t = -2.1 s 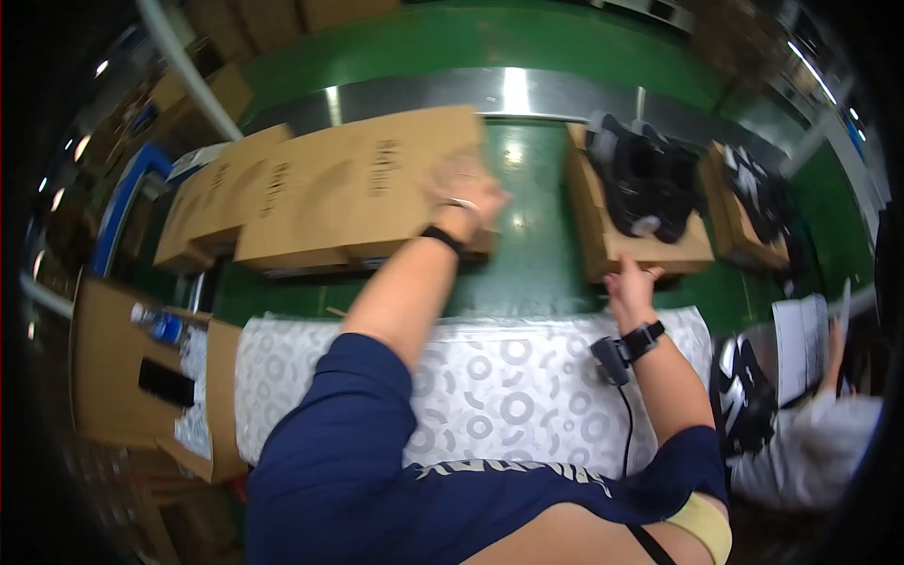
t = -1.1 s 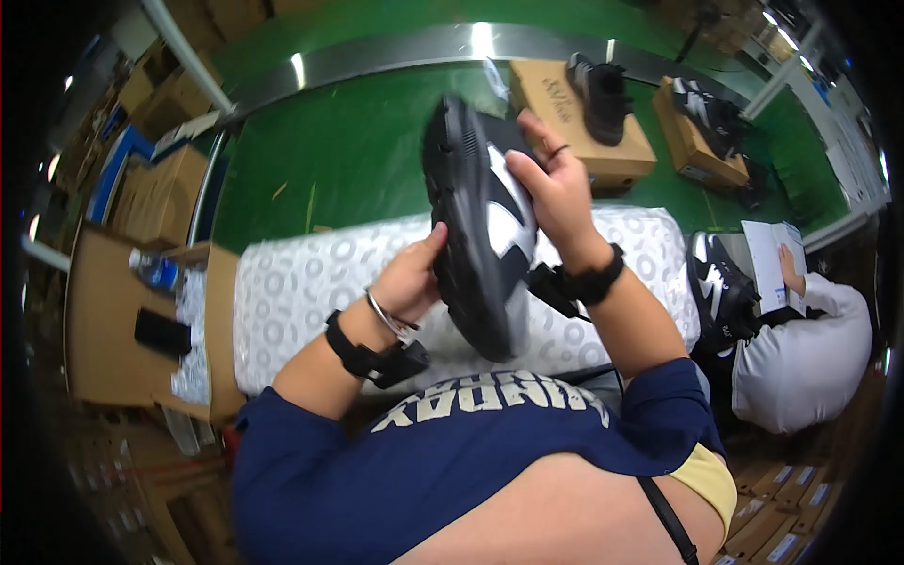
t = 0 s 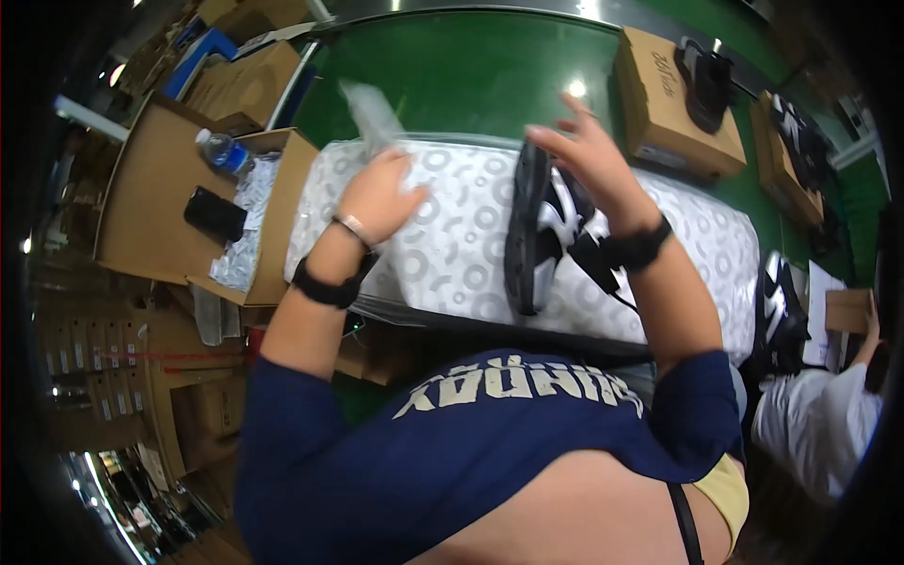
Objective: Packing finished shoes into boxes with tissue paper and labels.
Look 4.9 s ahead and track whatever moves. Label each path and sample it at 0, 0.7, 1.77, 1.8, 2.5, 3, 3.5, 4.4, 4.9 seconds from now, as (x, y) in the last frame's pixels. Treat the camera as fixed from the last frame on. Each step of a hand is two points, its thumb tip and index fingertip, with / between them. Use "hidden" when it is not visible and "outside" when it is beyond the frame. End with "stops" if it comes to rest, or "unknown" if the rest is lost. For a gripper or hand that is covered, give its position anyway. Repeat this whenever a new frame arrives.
brown 361 kids shoe box: (678, 110) (678, 110) (678, 110) (678, 110) (678, 110) (643, 95) (603, 91) (587, 82) (587, 82)
white patterned tissue sheet: (438, 212) (623, 237) (590, 229) (591, 231) (584, 230) (615, 211) (603, 214) (623, 110) (606, 69)
left hand: (425, 198)/(414, 172) (573, 256)/(594, 215) (569, 230)/(591, 198) (569, 230)/(592, 196) (524, 132)/(512, 97) (558, 208)/(556, 155) (555, 205)/(556, 153) (553, 108)/(542, 56) (513, 50)/(515, 29)
right hand: (543, 133)/(568, 105) (712, 102)/(741, 95) (719, 294)/(719, 288) (720, 293)/(720, 288) (742, 143)/(748, 134) (683, 111)/(707, 92) (745, 148)/(728, 142) (656, 186)/(654, 150) (592, 149)/(597, 111)

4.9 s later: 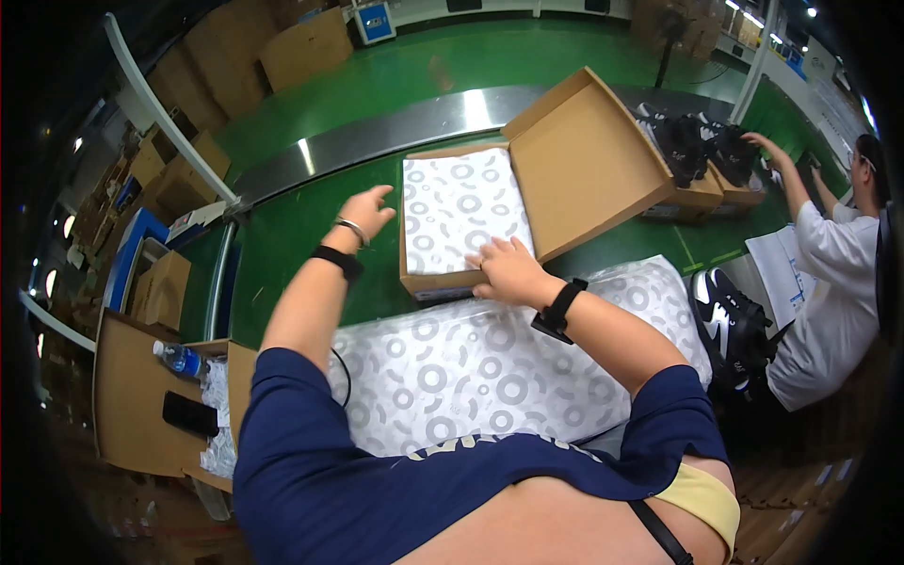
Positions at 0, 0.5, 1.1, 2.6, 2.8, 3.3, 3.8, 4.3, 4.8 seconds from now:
brown 361 kids shoe box: (473, 226) (473, 226) (473, 226) (452, 224) (456, 230) (447, 210) (395, 207) stops
brown 361 kids shoe box: (681, 195) (681, 195) (681, 195) (681, 195) (681, 195) (583, 187) (533, 219) stops
black and silver sneaker: (671, 148) (671, 148) (671, 148) (671, 148) (671, 148) (671, 148) (510, 203) (507, 192) (487, 352)
black and silver sneaker: (614, 132) (614, 132) (614, 132) (614, 132) (614, 132) (614, 132) (549, 177) (533, 161) (533, 161)
white patterned tissue sheet: (463, 212) (432, 223) (432, 223) hidden hidden hidden hidden hidden hidden
left hand: (388, 212)/(385, 187) (211, 407)/(204, 403) (220, 396)/(211, 397) (386, 163)/(388, 158) (383, 174)/(370, 163) (419, 280)/(415, 229) (526, 167)/(518, 151) (493, 261)/(475, 215) (368, 381)/(364, 373)
right hand: (483, 284)/(477, 245) (480, 306)/(461, 267) (554, 313)/(545, 296) (610, 216)/(633, 221) (612, 224)/(635, 238) (565, 213)/(606, 224) (557, 145)/(543, 138) (535, 203)/(511, 186) (470, 297)/(468, 285)

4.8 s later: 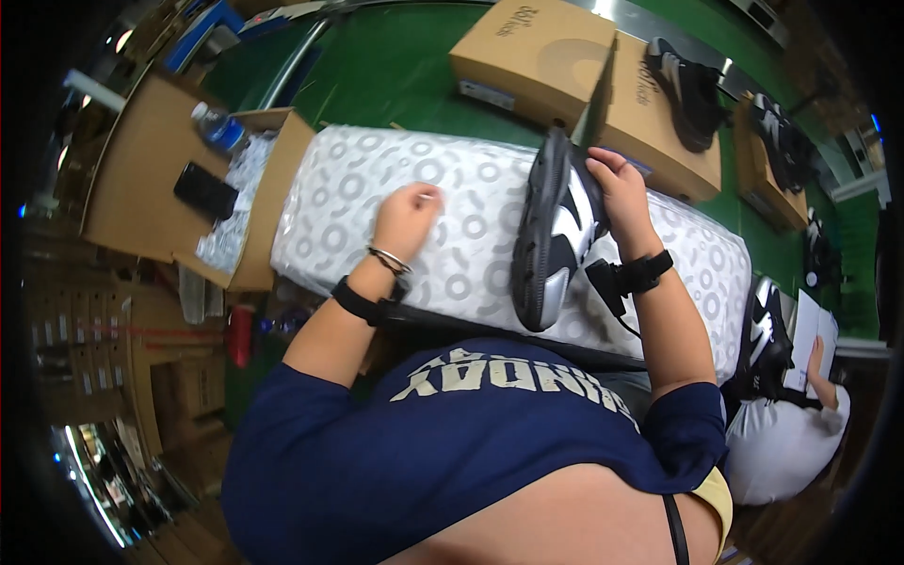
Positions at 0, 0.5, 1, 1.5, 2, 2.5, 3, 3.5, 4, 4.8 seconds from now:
brown 361 kids shoe box: (661, 124) (661, 124) (661, 124) (661, 124) (661, 124) (661, 124) (661, 124) (637, 97) (639, 88) (610, 107)
black and silver sneaker: (688, 93) (688, 93) (688, 93) (670, 95) (643, 250) (626, 129) stops
white patterned tissue sheet: hidden (457, 237) (611, 206) (576, 242) (541, 230) (544, 237) (647, 253) (591, 226) (596, 230) (620, 172)
left hand: (441, 199)/(435, 191) (358, 222)/(323, 208) (601, 252)/(626, 194) (569, 265)/(596, 224) (560, 237)/(586, 208) (561, 247)/(585, 212) (607, 110)/(563, 122) (555, 117)/(544, 103) (592, 76)/(584, 84) (565, 187)/(560, 106)
right hand: (590, 159)/(589, 149) (581, 172)/(582, 160) (664, 205)/(659, 188) (679, 105)/(695, 99) (632, 311)/(633, 306) (707, 328)/(712, 315) (640, 359)/(645, 346) (650, 172)/(678, 142) (692, 152)/(716, 163) (669, 234)/(669, 189)

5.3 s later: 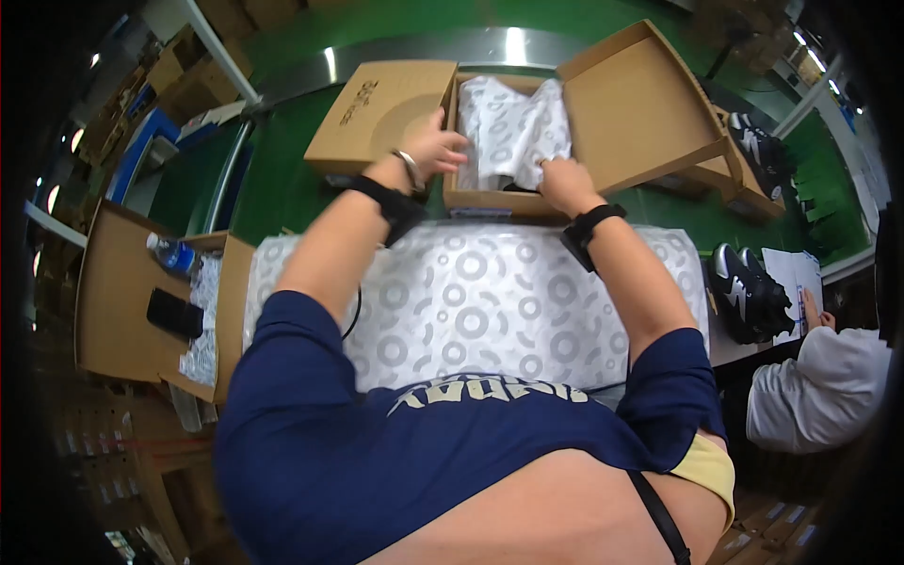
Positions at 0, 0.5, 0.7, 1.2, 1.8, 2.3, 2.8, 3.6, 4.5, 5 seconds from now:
brown 361 kids shoe box: (381, 116) (381, 116) (381, 116) (381, 116) (381, 116) (316, 112) (187, 172) hidden hidden hidden
brown 361 kids shoe box: (508, 148) (508, 148) (508, 148) (508, 148) (516, 143) (407, 118) hidden hidden hidden hidden
brown 361 kids shoe box: hidden hidden hidden hidden (657, 132) (625, 141) (586, 146) stops
black and silver sneaker: (684, 122) (684, 122) (684, 122) (684, 122) (684, 122) (684, 122) (588, 124) (442, 300) hidden hidden
black and silver sneaker: (619, 99) (619, 99) (619, 99) (619, 99) (619, 99) (619, 99) (619, 99) (619, 99) (619, 99) (618, 140)
white patterned tissue sheet: (513, 131) (494, 132) (494, 132) (494, 132) hidden hidden hidden hidden hidden hidden
white patterned tissue sheet: hidden hidden hidden hidden hidden hidden hidden (394, 310) (506, 299) (511, 286)
left hand: (458, 138)/(435, 115) (217, 324)/(211, 324) (210, 315)/(206, 320) (369, 131)/(372, 131) (513, 179)/(511, 152) (472, 136)/(459, 125) (471, 202)/(456, 141) (304, 327)/(268, 326) (520, 307)/(532, 276) (555, 341)/(583, 284)
right hand: (543, 189)/(542, 164) (568, 238)/(561, 224) (572, 244)/(568, 232) (601, 220)/(608, 201) (642, 154)/(653, 164) (589, 160)/(623, 169) (595, 127)/(607, 106) (462, 247)/(469, 224) (585, 240)/(602, 215) (617, 135)/(622, 122)

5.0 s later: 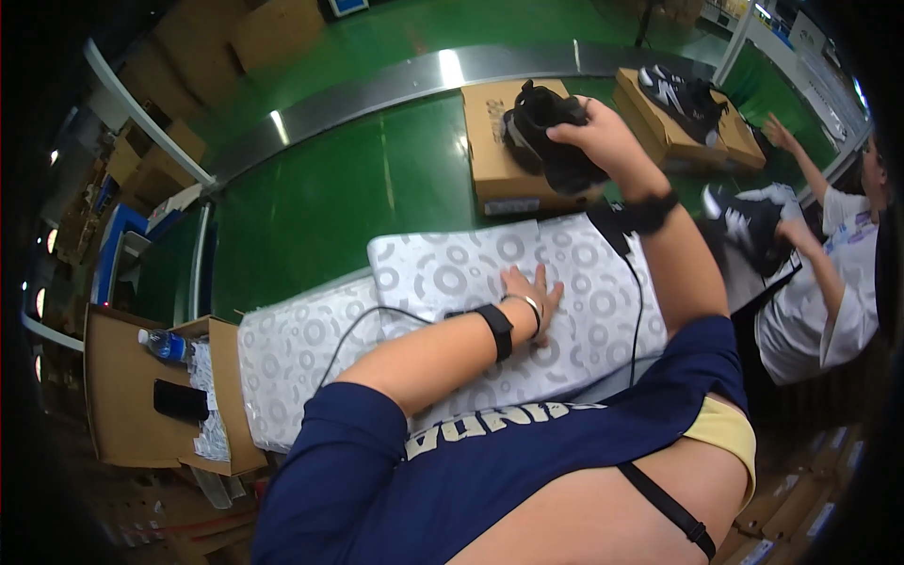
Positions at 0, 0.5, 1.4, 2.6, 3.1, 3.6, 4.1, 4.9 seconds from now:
black and silver sneaker: (554, 137) (501, 309) (476, 334) hidden hidden hidden hidden hidden
white patterned tissue sheet: (487, 304) (432, 314) (511, 292) (462, 325) (452, 291) (424, 165) stops
left hand: (543, 346)/(558, 284) (474, 386)/(492, 352) (403, 275)/(421, 250) (365, 220)/(374, 220) (398, 313)/(379, 259) (350, 173)/(343, 162) (233, 400)/(234, 403) (222, 240)/(225, 237)
right hand: (550, 133)/(553, 118) (541, 355)/(535, 346) (497, 402)/(487, 392) (550, 191)/(551, 201) (522, 316)/(510, 257) (434, 190)/(441, 143) (732, 511)/outside (556, 244)/(567, 231)

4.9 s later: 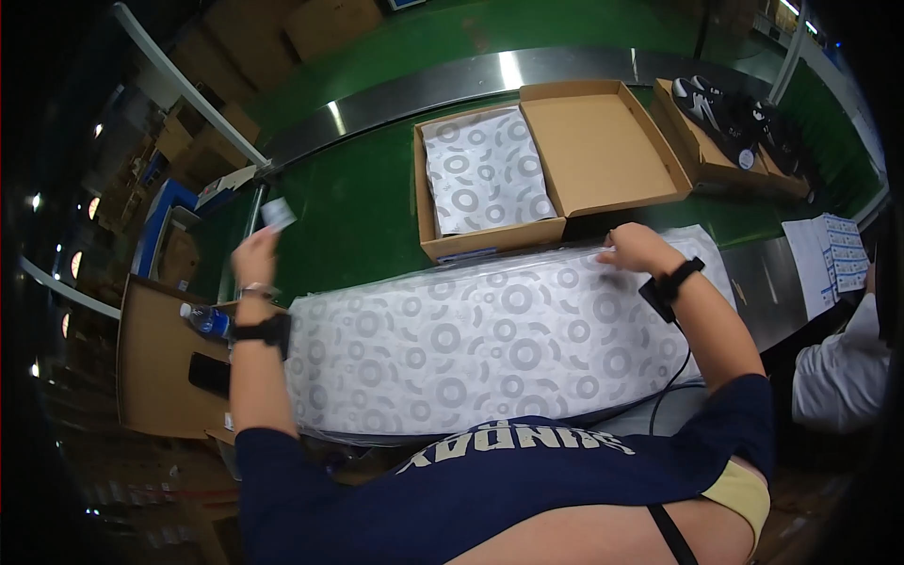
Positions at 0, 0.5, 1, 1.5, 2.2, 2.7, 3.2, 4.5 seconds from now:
brown 361 kids shoe box: (487, 181) (479, 177) (466, 177) (233, 229) stops
brown 361 kids shoe box: (706, 144) (706, 144) (682, 143) (558, 173) stops
black and silver sneaker: (712, 121) (712, 121) (712, 121) (712, 121) (561, 143) (488, 332) (481, 339) hidden
black and silver sneaker: (734, 113) (734, 113) (734, 113) (734, 113) (734, 113) (734, 113) (734, 113) (559, 144)
white patterned tissue sheet: hidden hidden hidden hidden hidden hidden (424, 356) (533, 334)
left hand: (273, 234)/(275, 231) (414, 205)/(397, 209) (547, 222)/(537, 183) (510, 151)/(493, 122) (543, 176)/(521, 143) (388, 318)/(401, 318) (346, 376)/(313, 373) (516, 350)/(520, 303)
right hand: (605, 260)/(616, 248) (552, 205)/(557, 173) (668, 156)/(702, 186) (651, 101)/(644, 73) (580, 145)/(562, 136) (489, 243)/(492, 224) (502, 273)/(501, 261) (571, 147)/(586, 124)

